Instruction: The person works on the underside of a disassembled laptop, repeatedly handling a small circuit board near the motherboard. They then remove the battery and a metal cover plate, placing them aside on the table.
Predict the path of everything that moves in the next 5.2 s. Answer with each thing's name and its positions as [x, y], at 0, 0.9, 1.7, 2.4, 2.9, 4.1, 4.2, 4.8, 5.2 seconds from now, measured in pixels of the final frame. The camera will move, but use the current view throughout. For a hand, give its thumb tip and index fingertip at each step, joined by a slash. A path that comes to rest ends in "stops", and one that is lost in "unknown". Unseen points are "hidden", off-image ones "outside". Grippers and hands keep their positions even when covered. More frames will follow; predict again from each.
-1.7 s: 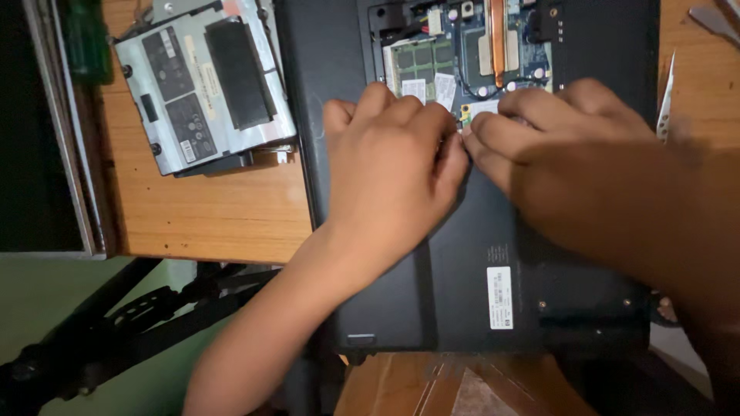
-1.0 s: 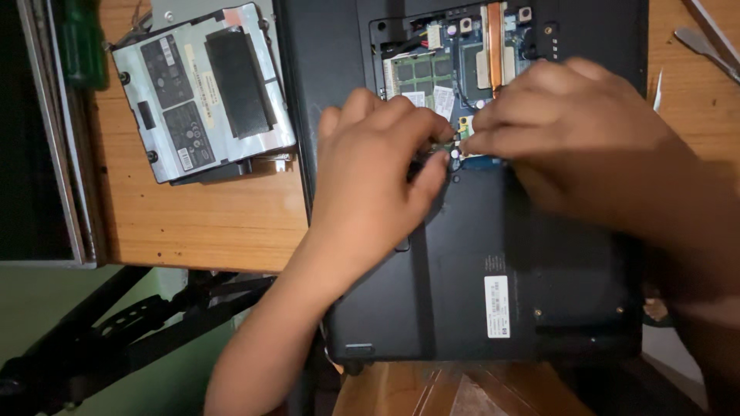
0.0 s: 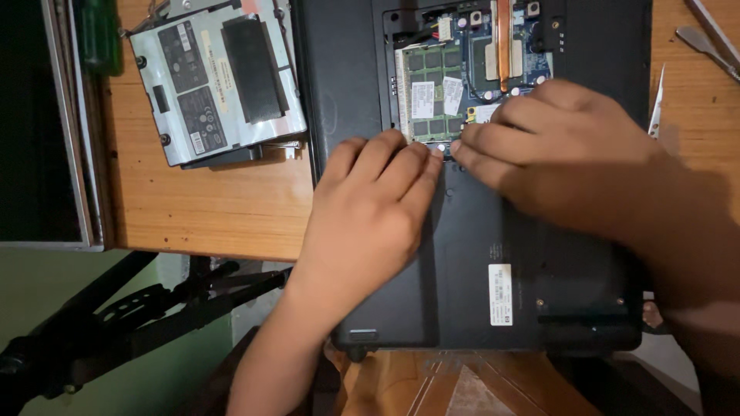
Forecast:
left hand: [422, 190]/[434, 154] [418, 193]/[425, 159] [416, 282]/[429, 274] outside [317, 311]/[309, 288] [287, 164]/[205, 110] [290, 160]/[207, 103] [290, 166]/[211, 114] [300, 167]/[204, 108]
right hand: [496, 166]/[463, 146] [505, 177]/[470, 168] [558, 150]/[531, 130] [626, 255]/[640, 243] [587, 254]/[592, 239] [560, 268]/[563, 237] [563, 265]/[567, 235] [560, 273]/[565, 244] [556, 267]/[560, 240]

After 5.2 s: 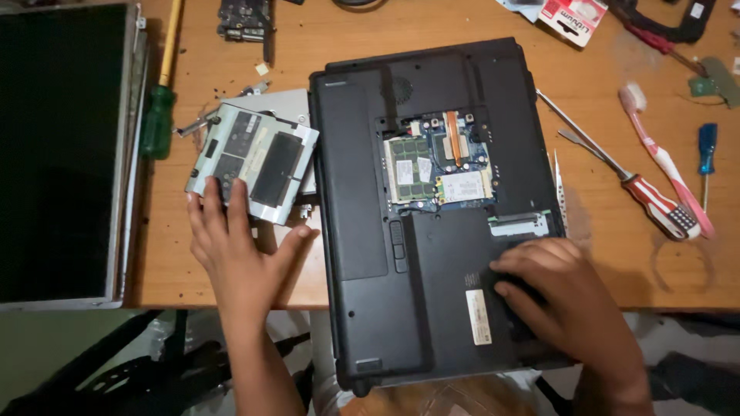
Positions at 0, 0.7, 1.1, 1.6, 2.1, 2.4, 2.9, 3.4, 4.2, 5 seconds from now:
right hand: [500, 289]/[498, 268] [503, 292]/[501, 270] [501, 290]/[499, 267] [431, 265]/[439, 156] [437, 250]/[438, 165] [441, 244]/[445, 164] [442, 243]/[446, 166] [441, 241]/[441, 169] [476, 392]/[476, 295] [445, 376]/[471, 347]

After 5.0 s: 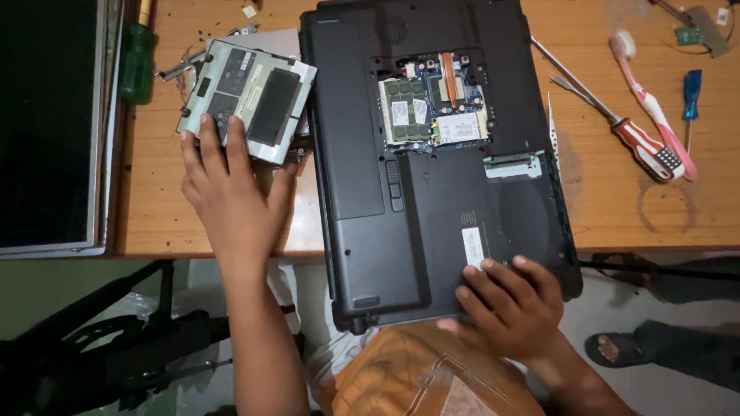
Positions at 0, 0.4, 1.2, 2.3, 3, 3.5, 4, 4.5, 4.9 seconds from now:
left hand: [288, 170]/[235, 122] [287, 166]/[235, 120] [288, 168]/[236, 121] [352, 204]/[327, 158] [344, 204]/[322, 156] [341, 203]/[324, 160] [311, 180]/[295, 164] [301, 166]/[269, 135] [291, 169]/[272, 139]
right hand: [439, 319]/[464, 289] [441, 321]/[462, 286] [438, 319]/[462, 285] [438, 324]/[465, 295] [437, 324]/[460, 290] [454, 310]/[457, 295] [461, 302]/[459, 296] stops

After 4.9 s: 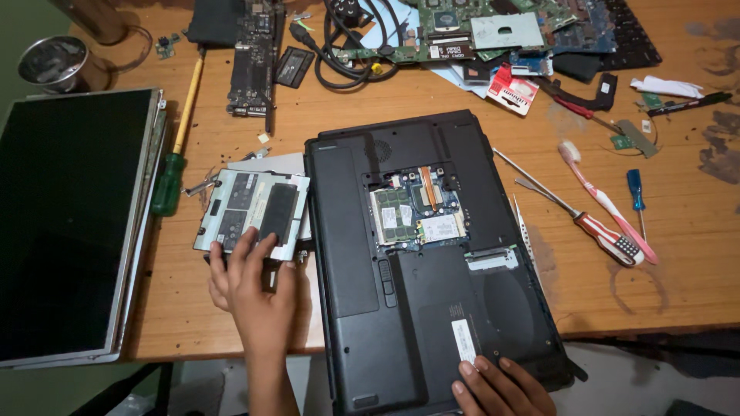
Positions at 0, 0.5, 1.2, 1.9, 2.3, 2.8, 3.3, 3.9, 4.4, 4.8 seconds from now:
stack of silver cover plate, drive and black panel: [252, 214] [252, 214] [252, 214] [252, 214] [242, 218] [226, 212] stops
left hand: [290, 266]/[274, 240] [294, 265]/[273, 240] [337, 285]/[297, 251] [341, 274]/[315, 242] [305, 269]/[309, 237] [295, 245]/[296, 217] [290, 248]/[286, 221] [378, 310]/[391, 279] [373, 309]/[389, 293] [386, 296]/[381, 280]
right hand: [464, 392]/[460, 382] [446, 414]/[459, 385] [424, 387]/[436, 309] [405, 372]/[391, 284] [405, 367]/[387, 286] [399, 365]/[386, 283] [404, 367]/[390, 287] [407, 365]/[401, 291] [411, 374]/[399, 301] [414, 371]/[401, 300]

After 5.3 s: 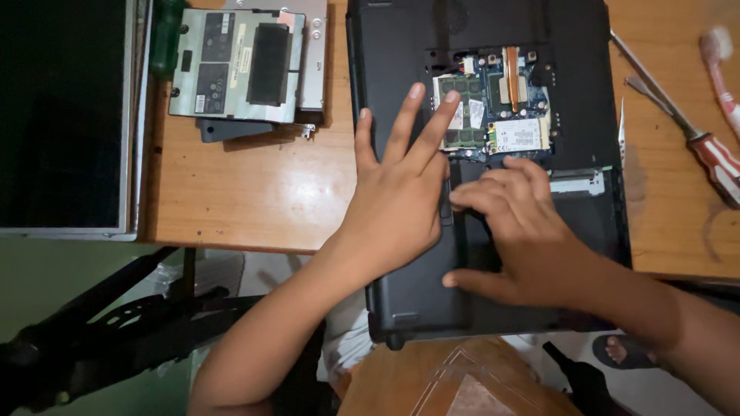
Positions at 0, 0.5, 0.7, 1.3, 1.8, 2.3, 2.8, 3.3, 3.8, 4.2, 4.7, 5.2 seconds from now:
left hand: [430, 200]/[430, 186] [436, 195]/[434, 179] [434, 193]/[433, 184] [433, 198]/[435, 183] [385, 173]/[407, 151] [352, 170]/[365, 152] [382, 154]/[386, 123] [390, 112]/[374, 68] [305, 159]/[314, 134] [414, 174]/[416, 134] [446, 167]/[440, 147] [444, 206]/[452, 168]
right hand: [448, 284]/[457, 195] [428, 274]/[448, 196] [429, 273]/[447, 193] [427, 273]/[444, 197] [434, 264]/[459, 178] [435, 260]/[450, 183] [435, 259]/[447, 180] [435, 261]/[457, 209] [433, 262]/[457, 220] [434, 261]/[459, 223] [433, 268]/[454, 226] [433, 270]/[455, 218]

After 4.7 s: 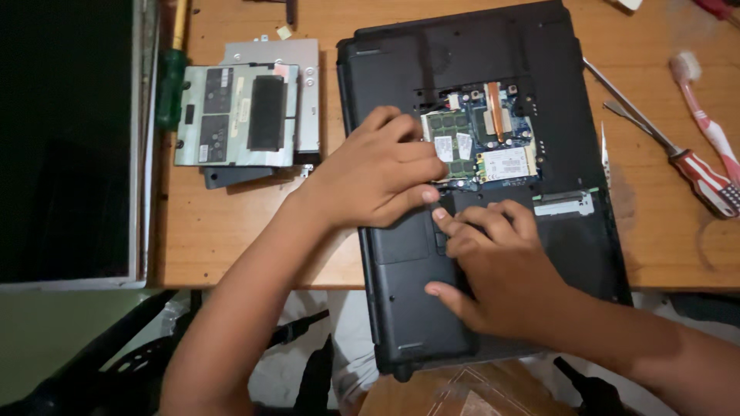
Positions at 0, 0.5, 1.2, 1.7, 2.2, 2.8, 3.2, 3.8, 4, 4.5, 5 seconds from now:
flat metal pry tool: [645, 129] [645, 129] [635, 127] [662, 112] [585, 125] [535, 116] [521, 84] [511, 142] [506, 148] [501, 152] [476, 122]
left hand: [440, 198]/[433, 177] [440, 234]/[445, 197] [452, 262]/[439, 216] [447, 259]/[435, 227] [461, 274]/[437, 222] [462, 269]/[439, 221] [462, 270]/[440, 221] [446, 262]/[424, 203] [434, 222]/[367, 157] [435, 214]/[357, 148] [406, 210]/[349, 151]
right hand: [434, 293]/[453, 251] [434, 297]/[452, 244] [636, 136]/[640, 127] [646, 99]/[667, 95] [522, 137]/[530, 126] [466, 153]/[470, 136] [468, 144]/[459, 131] [451, 156]/[457, 150] [447, 155]/[453, 149] [444, 156]/[453, 153] [422, 115]/[433, 114]

